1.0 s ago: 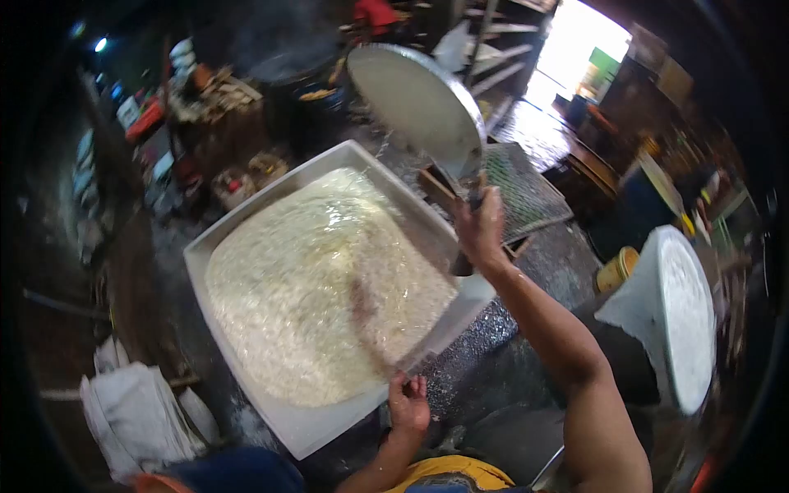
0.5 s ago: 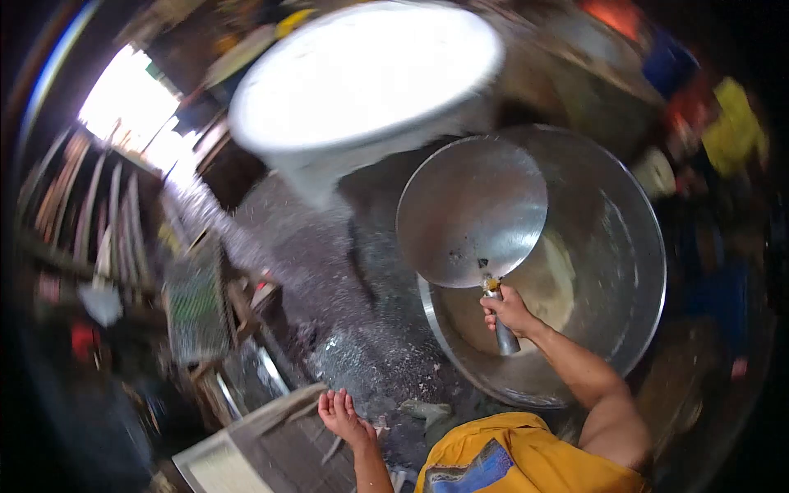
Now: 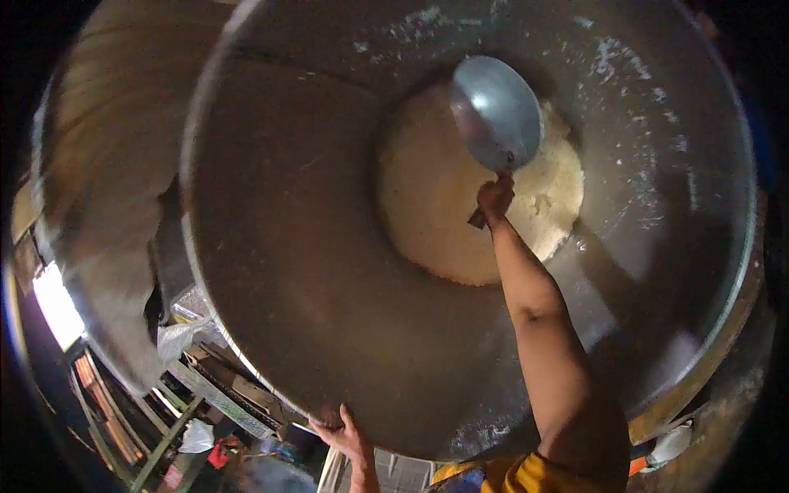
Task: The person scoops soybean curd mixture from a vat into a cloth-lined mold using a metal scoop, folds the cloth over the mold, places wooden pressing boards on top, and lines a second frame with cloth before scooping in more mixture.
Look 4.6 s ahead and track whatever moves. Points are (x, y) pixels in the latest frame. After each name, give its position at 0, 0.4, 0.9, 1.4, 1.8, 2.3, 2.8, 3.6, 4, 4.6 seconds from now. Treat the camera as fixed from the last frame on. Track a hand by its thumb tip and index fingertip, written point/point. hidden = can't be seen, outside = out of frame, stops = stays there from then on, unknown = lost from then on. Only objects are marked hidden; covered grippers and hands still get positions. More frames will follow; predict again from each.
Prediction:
round metal scoop with handle: (496, 116) (413, 197) (480, 264) (517, 331) outside outside outside (629, 162) (525, 179) (501, 294)
left hand: (343, 408)/(311, 405) (332, 420)/(303, 421) (339, 413)/(307, 416) (341, 423)/(314, 417) outside outside outside (393, 469)/(361, 454) (373, 450)/(344, 450) (380, 445)/(352, 443)
right hand: (492, 184)/(496, 175) (465, 211)/(458, 203) (534, 283)/(533, 280) (584, 399)/(584, 384) outside outside outside (623, 238)/(630, 231) (558, 224)/(554, 217) (540, 340)/(543, 343)

